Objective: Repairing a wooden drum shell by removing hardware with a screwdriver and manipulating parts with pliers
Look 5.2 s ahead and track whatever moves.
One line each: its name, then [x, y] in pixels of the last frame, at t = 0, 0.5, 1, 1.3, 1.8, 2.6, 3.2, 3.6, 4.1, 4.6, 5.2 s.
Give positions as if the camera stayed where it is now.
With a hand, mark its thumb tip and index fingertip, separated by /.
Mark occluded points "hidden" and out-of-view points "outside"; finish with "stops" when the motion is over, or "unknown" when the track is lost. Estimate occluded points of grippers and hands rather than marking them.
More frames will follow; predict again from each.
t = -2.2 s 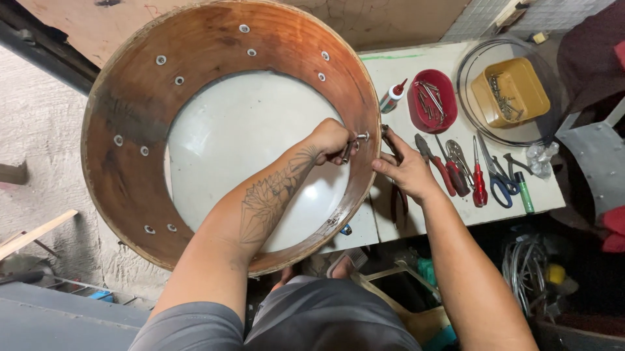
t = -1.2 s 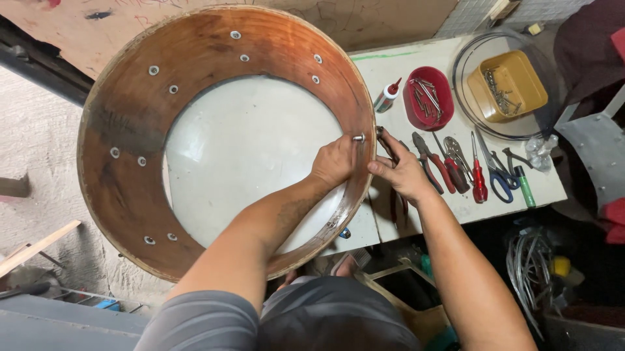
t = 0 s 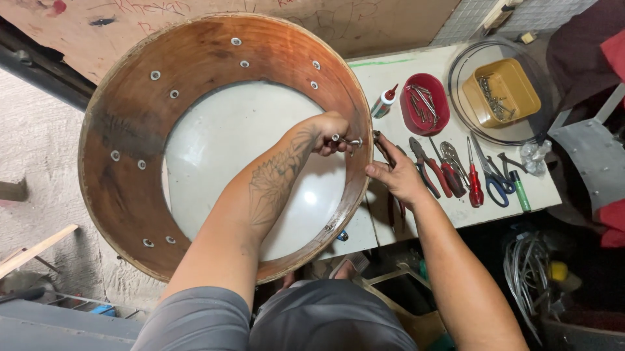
L-shaped metal socket wrench: [345, 140] [352, 146] [342, 157] [343, 154] [345, 139] [353, 147] [346, 159] [345, 141] [352, 152] [352, 145] [344, 148]

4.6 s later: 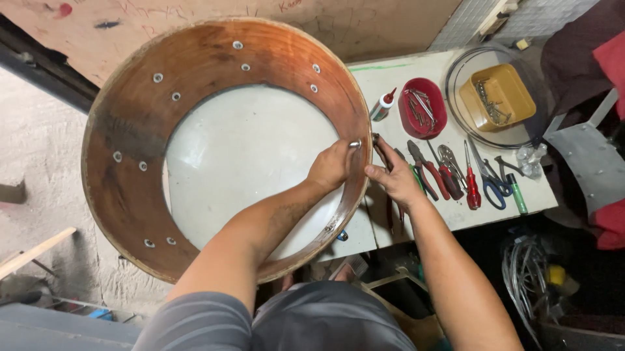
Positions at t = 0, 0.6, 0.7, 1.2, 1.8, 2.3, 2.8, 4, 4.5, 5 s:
L-shaped metal socket wrench: [351, 146] [343, 149] [343, 145] [350, 154] [336, 144] [300, 153] [326, 151] [355, 158] [351, 150] [354, 159]
left hand: [353, 151]/[349, 148] [353, 137]/[353, 150] [352, 135]/[353, 150] [357, 141]/[355, 155] [338, 148]/[340, 139] [304, 155]/[302, 152] [328, 150]/[326, 155] [355, 152]/[356, 162] [355, 152]/[356, 166] [355, 152]/[353, 161]
right hand: [370, 168]/[384, 139] [370, 170]/[384, 139] [370, 169]/[384, 139] [367, 171]/[380, 140] [368, 165]/[381, 142] [355, 183]/[371, 144] [358, 124]/[362, 93] [365, 195]/[389, 150] stops

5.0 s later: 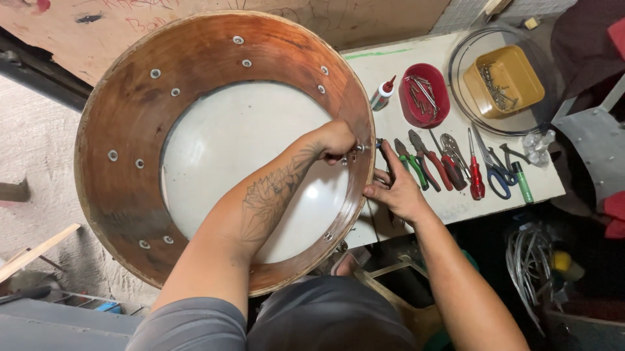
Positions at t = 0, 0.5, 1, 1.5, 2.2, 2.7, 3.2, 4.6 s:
L-shaped metal socket wrench: [352, 152] [352, 162] [341, 162] [346, 163] [351, 146] [353, 161] [339, 169] [352, 161]
left hand: [353, 145]/[351, 154] [358, 147]/[352, 155] [351, 151]/[344, 144] [354, 148]/[354, 160] [353, 146]/[354, 154] [354, 148]/[349, 154] [344, 162]/[345, 153] [353, 166]/[351, 157]
right hand: [364, 191]/[388, 144] [365, 193]/[388, 145] [366, 190]/[388, 146] [363, 185]/[375, 149] stops

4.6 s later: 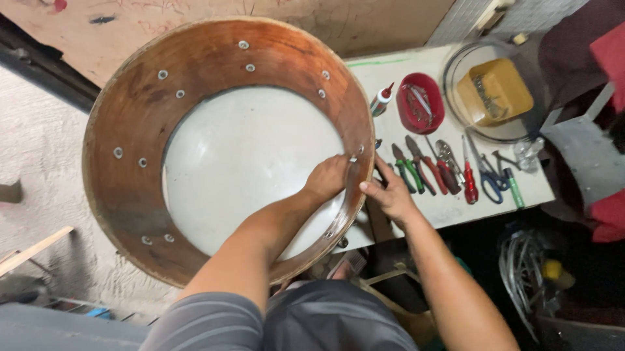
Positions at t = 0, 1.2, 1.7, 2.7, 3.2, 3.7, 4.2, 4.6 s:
L-shaped metal socket wrench: [350, 162] [350, 148] [347, 144] [342, 169] [347, 155] [349, 147] stops
left hand: [350, 166]/[348, 159] [353, 150]/[353, 160] [354, 149]/[353, 158] [349, 152]/[346, 154] [353, 147]/[351, 154] [351, 147]/[353, 156] [356, 146]/[357, 155] [356, 142]/[357, 146]

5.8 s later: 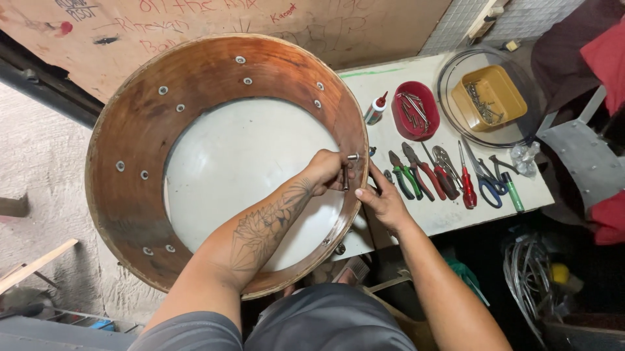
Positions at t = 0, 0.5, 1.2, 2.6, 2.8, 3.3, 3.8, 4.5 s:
wooden drum shell: [228, 167] [225, 164] [225, 164] [225, 166] [226, 166] [229, 164] [232, 157] [240, 156]
L-shaped metal socket wrench: [346, 169] [346, 167] [342, 169] [347, 163] [347, 163] [310, 150] [315, 146] [351, 176]
left hand: [348, 159]/[351, 166] [350, 159]/[354, 164] [346, 156]/[351, 165] [348, 167]/[344, 175] [349, 168]/[343, 166] [310, 154]/[307, 156] [317, 148]/[317, 147] [354, 164]/[354, 172]
right hand: [356, 191]/[367, 159] [355, 191]/[366, 158] [354, 193]/[366, 159] [355, 194]/[366, 160] [353, 193]/[366, 158] [340, 214]/[368, 170] [357, 148]/[362, 112] [355, 203]/[377, 167]

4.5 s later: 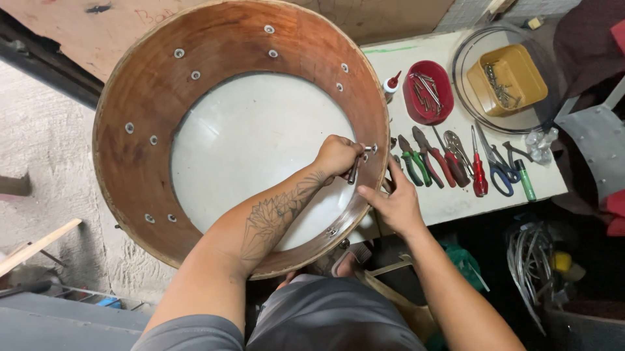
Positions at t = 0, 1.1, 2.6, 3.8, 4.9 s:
wooden drum shell: [241, 138] [228, 135] stops
L-shaped metal socket wrench: [357, 161] [354, 138] [354, 143] [355, 132] [348, 136]
left hand: [361, 148]/[361, 157] [355, 137]/[357, 146] [356, 142]/[356, 135] [358, 135]/[357, 144] [347, 140]/[348, 134]
right hand: [362, 189]/[386, 152] [357, 180]/[378, 137] stops

